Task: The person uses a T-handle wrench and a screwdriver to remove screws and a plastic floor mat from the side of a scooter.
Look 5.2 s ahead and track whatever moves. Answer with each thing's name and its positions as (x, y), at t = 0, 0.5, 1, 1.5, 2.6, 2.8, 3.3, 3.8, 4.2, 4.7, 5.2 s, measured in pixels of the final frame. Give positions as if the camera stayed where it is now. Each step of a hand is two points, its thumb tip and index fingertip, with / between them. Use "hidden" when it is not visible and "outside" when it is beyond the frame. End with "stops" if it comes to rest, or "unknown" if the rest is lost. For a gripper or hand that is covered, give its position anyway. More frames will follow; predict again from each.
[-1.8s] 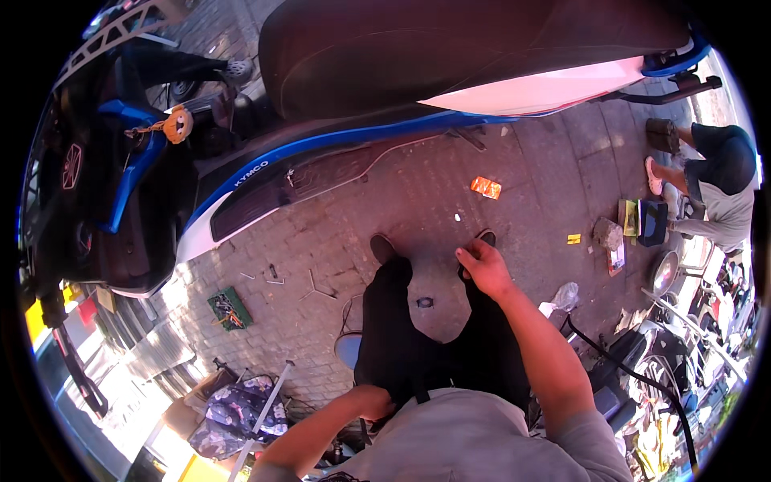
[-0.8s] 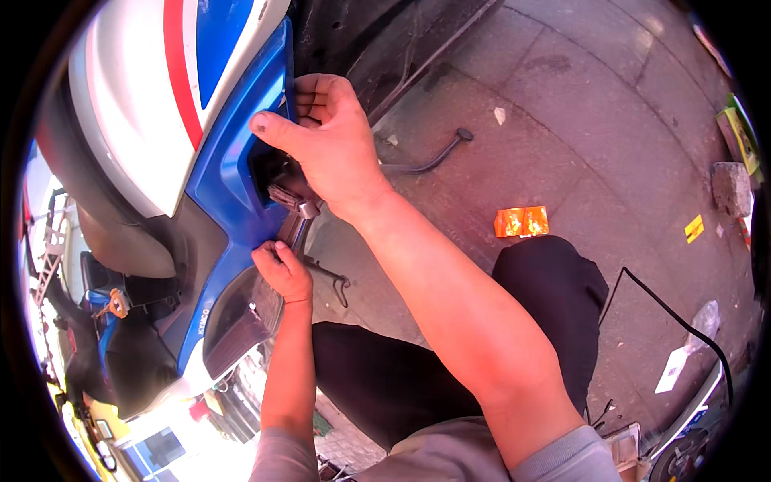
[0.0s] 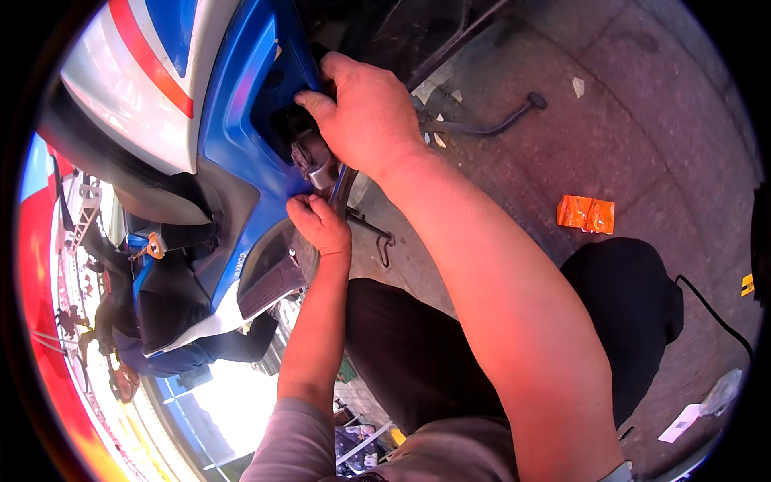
Y-shaped metal socket wrench: (391, 360) (391, 360) (391, 360) (391, 360) (391, 360) (391, 360) (391, 360) (339, 343) (238, 348) (252, 304) (238, 297)
left hand: (312, 195)/(310, 200) (323, 191)/(322, 198) (416, 282)/(416, 262) (418, 317)/(419, 304) (437, 357)/(443, 359) (432, 354)/(435, 359) (435, 351)/(435, 361) (369, 347)/(372, 347) (334, 288)/(318, 265) (342, 180)/(331, 120) (330, 202)/(327, 151)
right hand: (306, 98)/(326, 88) (317, 96)/(357, 94) (291, 232)/(271, 202) (321, 228)/(313, 214) (343, 193)/(310, 190) (372, 194)/(322, 184) (379, 188)/(327, 179) (345, 262)/(314, 225) (328, 271)/(326, 236) (350, 157)/(351, 163) (317, 129)/(293, 150)

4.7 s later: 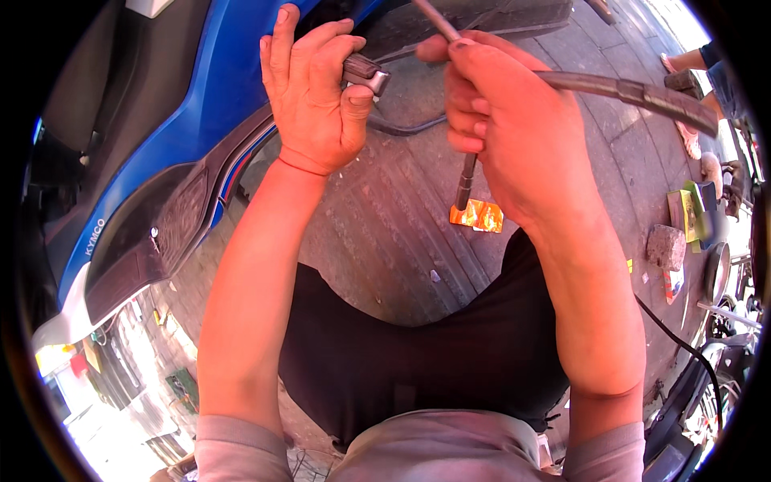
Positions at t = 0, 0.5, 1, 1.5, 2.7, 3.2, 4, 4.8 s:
Y-shaped metal socket wrench: (488, 75) (467, 53) (476, 45) (431, 1) (293, 100) (431, 59) (413, 63) (358, 58)
left hand: (369, 84)/(360, 35) (351, 98)/(351, 56) (307, 105)/(335, 85) (621, 109)/(554, 83) (449, 24)/(469, 48) (467, 14)/(487, 28) outside/(458, 22) outside/(473, 12)
right hand: (460, 53)/(425, 63) (445, 17)/(413, 14) (431, 3)/(387, 1) (389, 60)/(400, 53) (478, 157)/(456, 30) (459, 146)/(463, 112) (516, 158)/(506, 146) (591, 119)/(587, 12)

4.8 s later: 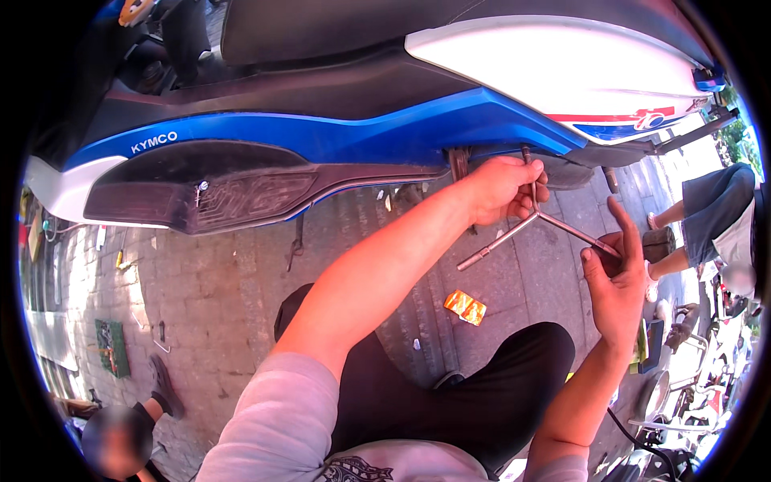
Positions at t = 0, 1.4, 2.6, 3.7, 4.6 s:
Y-shaped metal socket wrench: (536, 213) (541, 217) (541, 215) (543, 218) (518, 223)
left hand: (540, 161)/(544, 181) (533, 156)/(541, 171) (511, 136)/(521, 148) (501, 132)/(514, 141) (502, 135)/(516, 146)
right hand: (582, 258)/(600, 211) (505, 282)/(499, 242) (518, 252)/(539, 225) (532, 245)/(532, 237) (503, 245)/(468, 240)

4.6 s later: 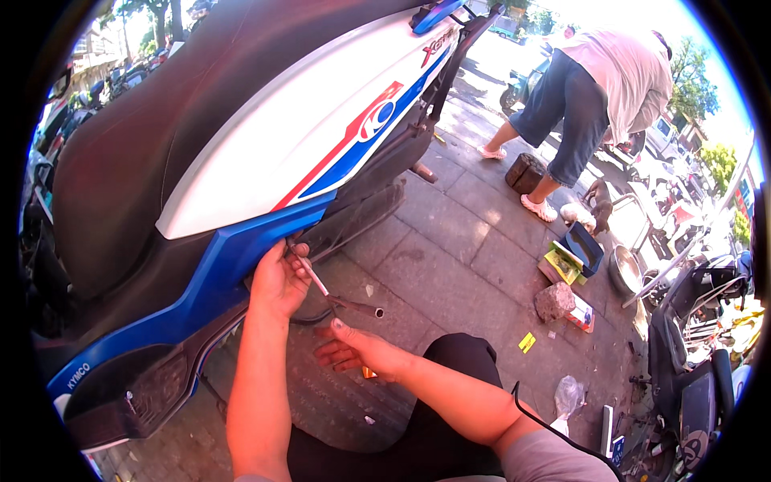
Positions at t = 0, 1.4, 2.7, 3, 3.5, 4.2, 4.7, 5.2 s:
Y-shaped metal socket wrench: (329, 298) (321, 307) (364, 398) stops
left hand: (282, 233)/(300, 232) (257, 242)/(264, 241) (153, 379)/(153, 381) (151, 395)/(153, 392) (152, 387)/(156, 386) (161, 381)/(155, 387) (160, 388)/(153, 387) (154, 390)/(149, 386)
right hand: (336, 320)/(319, 328) (324, 327)/(316, 321) (363, 398)/(359, 389) (318, 352)/(328, 347) (311, 191)/(320, 188) (314, 189)/(317, 180) (260, 262)/(263, 256) (250, 257)/(250, 253)

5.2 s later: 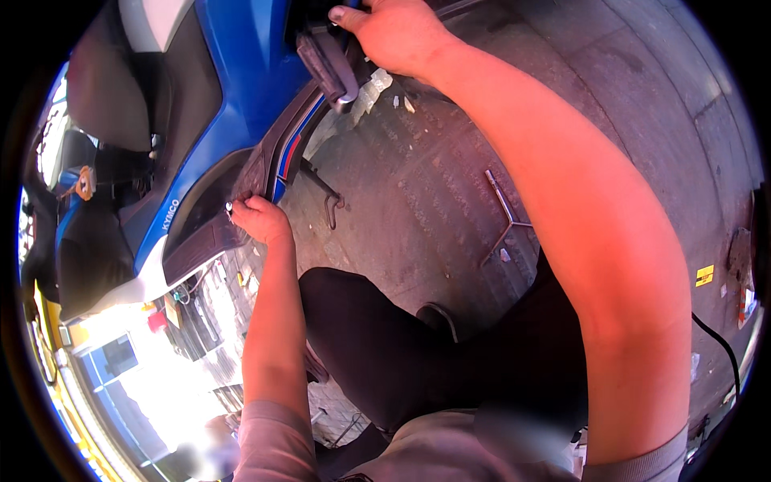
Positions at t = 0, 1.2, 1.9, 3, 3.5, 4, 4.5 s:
folding passenger footpeg: (328, 67) (331, 55) (334, 17) stops
left hand: (250, 195)/(247, 191) (311, 55)/(371, 67) (414, 127)/(426, 144) (290, 156)/(305, 166) (295, 133)/(307, 144) (294, 124)/(306, 142) (309, 113)/(324, 129)
right hand: (333, 9)/(342, 5) (327, 11)/(347, 14) outside outside outside outside unknown

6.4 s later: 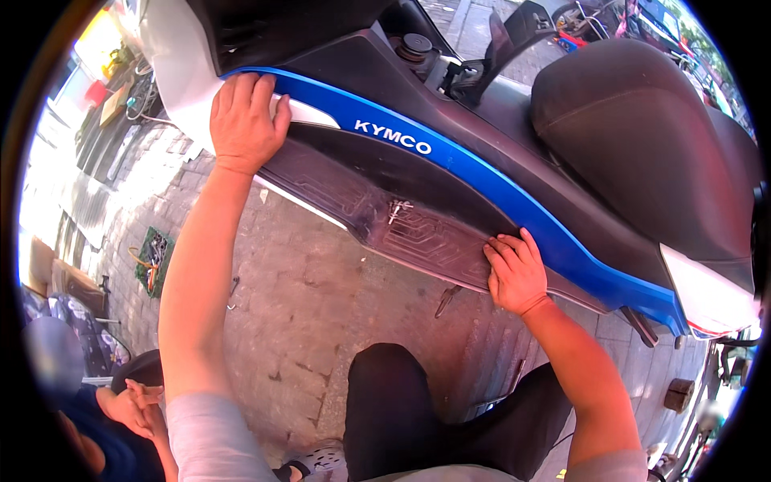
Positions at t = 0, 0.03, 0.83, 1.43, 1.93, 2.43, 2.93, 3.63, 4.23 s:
left hand: (282, 98)/(270, 76) (283, 105)/(272, 83) (441, 250)/(435, 250) (444, 253)/(435, 256) (341, 267)/(328, 263) (206, 220)/(190, 219) (201, 209)/(194, 211) (251, 245)/(258, 248) (290, 300)/(296, 303)

